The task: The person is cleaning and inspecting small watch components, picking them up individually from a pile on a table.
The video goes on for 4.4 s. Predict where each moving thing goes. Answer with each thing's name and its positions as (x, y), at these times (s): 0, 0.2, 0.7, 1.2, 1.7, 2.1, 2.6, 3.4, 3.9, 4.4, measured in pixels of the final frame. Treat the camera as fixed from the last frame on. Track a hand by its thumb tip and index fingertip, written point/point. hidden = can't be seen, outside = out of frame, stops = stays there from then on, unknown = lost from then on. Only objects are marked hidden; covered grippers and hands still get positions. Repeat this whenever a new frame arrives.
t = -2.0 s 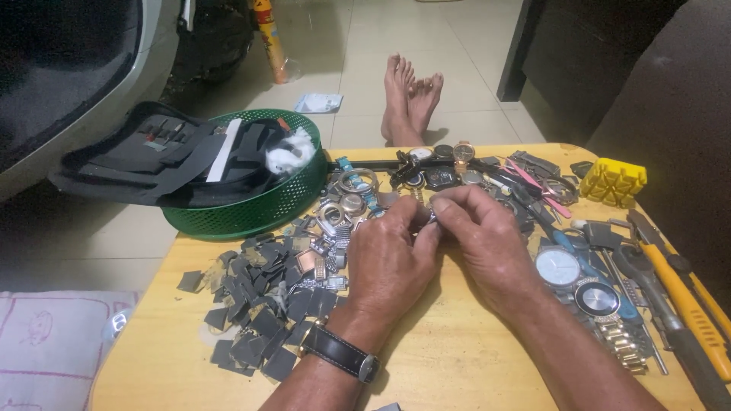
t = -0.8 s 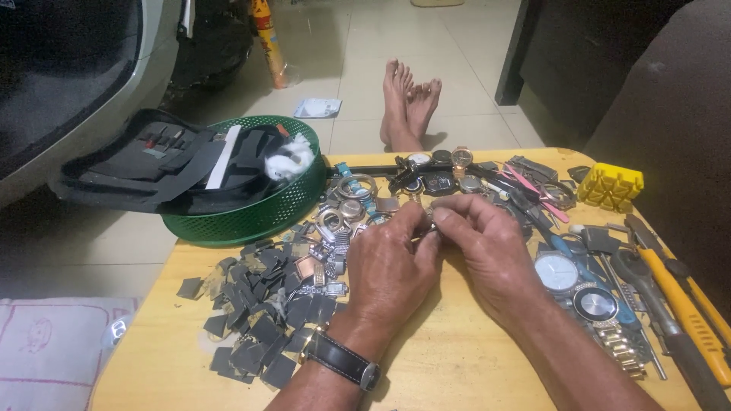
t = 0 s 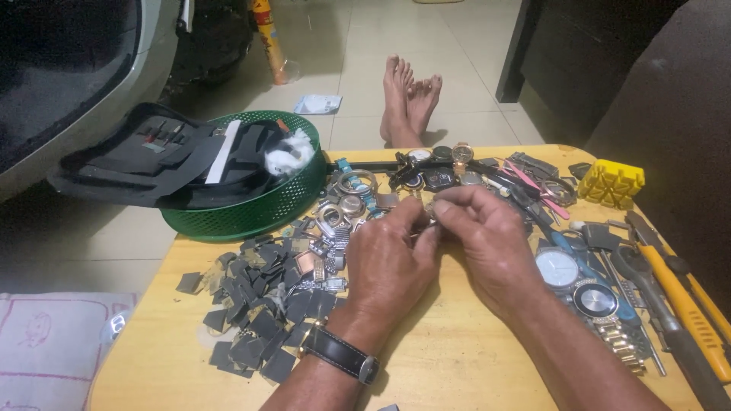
small silver watch case: (427, 224) (436, 223) (440, 218) (434, 225) (439, 226) (432, 222) (436, 226) (432, 230) (426, 214) (422, 221)
small dark sandpaper piece: (432, 212) (441, 213) (447, 210) (438, 212) (447, 212) (440, 212) (440, 211) (435, 218) (451, 206) (433, 215)
left hand: (429, 229)/(429, 227) (434, 228)/(434, 227) (437, 227)/(435, 225) (435, 231)/(441, 231) (443, 233)/(448, 227) (434, 231)/(440, 225) (435, 238)/(445, 232) (431, 236)/(439, 233) (418, 224)/(430, 221) (423, 230)/(434, 222)
right hand: (439, 205)/(435, 195) (448, 200)/(448, 191) (456, 198)/(457, 187) (443, 204)/(447, 194) (450, 195)/(450, 197) (445, 202)/(442, 198) (445, 201)/(444, 191) (441, 213)/(440, 206) (458, 192)/(455, 201) (434, 202)/(439, 216)

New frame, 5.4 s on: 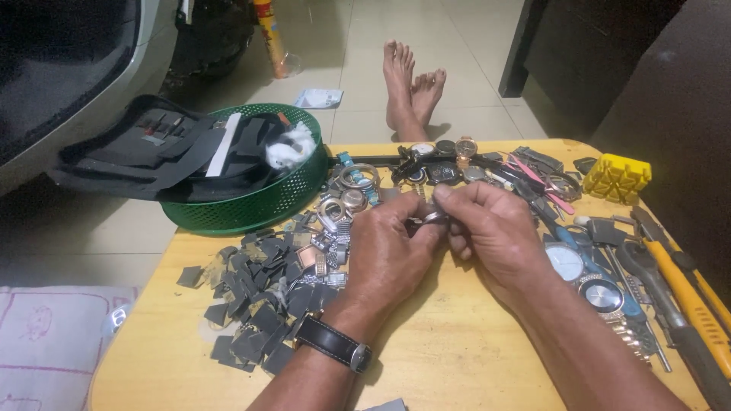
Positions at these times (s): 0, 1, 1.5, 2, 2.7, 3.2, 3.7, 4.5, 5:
right hand: (441, 191)/(446, 207) (442, 202)/(442, 197) (451, 197)/(448, 194) (448, 200)/(444, 200) (451, 201)/(450, 197) (447, 203)/(446, 200) (458, 194)/(459, 191) (452, 196)/(456, 193) (443, 201)/(450, 198)

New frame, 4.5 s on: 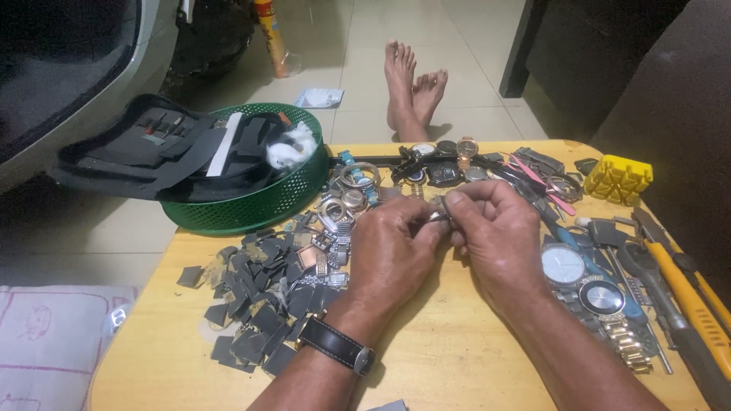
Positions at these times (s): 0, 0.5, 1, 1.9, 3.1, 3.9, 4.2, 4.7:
small dark sandpaper piece: (445, 207) (439, 214) (444, 206) (433, 216) (437, 208) (438, 209) (438, 205) (447, 202)
right hand: (452, 196)/(457, 193) (444, 200)/(450, 198) (453, 195)/(457, 193) (438, 202)/(442, 196) (446, 199)/(448, 194) (447, 202)/(449, 194) (448, 201)/(448, 193) (459, 197)/(461, 184)

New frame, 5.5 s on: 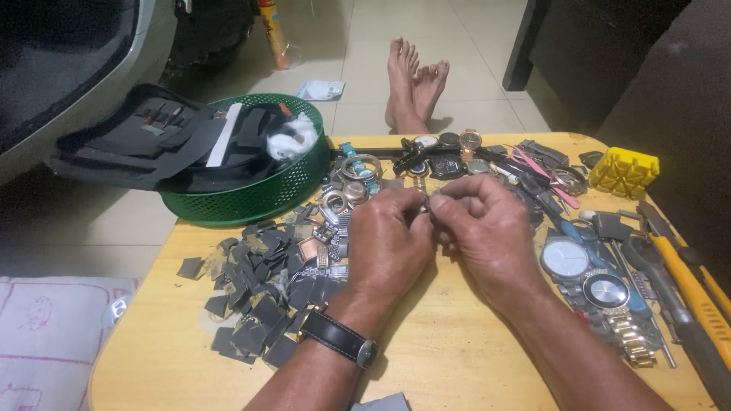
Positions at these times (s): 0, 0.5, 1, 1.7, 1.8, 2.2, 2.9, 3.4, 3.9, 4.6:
small dark sandpaper piece: (432, 209) (434, 206) (434, 206) (434, 205) (439, 198) (434, 203) (439, 196) (451, 194) (435, 206) (436, 203)
right hand: (436, 199)/(442, 188) (439, 195)/(448, 188) (440, 195)/(448, 189) (443, 200)/(447, 191) (453, 194)/(458, 183) (440, 200)/(444, 190) (449, 196)/(450, 183) (454, 197)/(464, 178) (438, 200)/(443, 184) (444, 194)/(446, 187)

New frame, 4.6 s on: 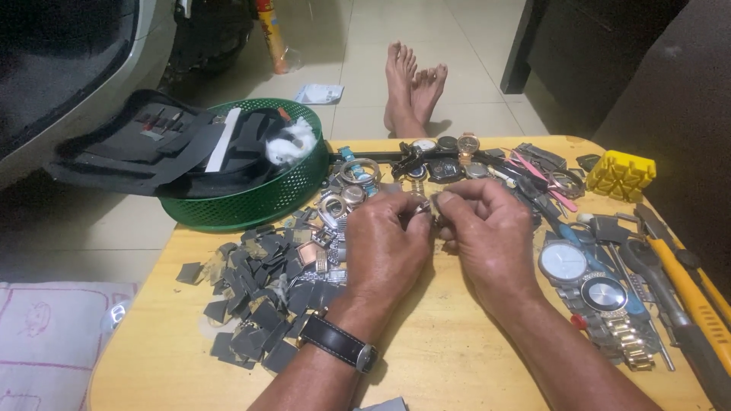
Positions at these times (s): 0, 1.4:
right hand: (443, 197)/(446, 190) (442, 212)/(431, 198)

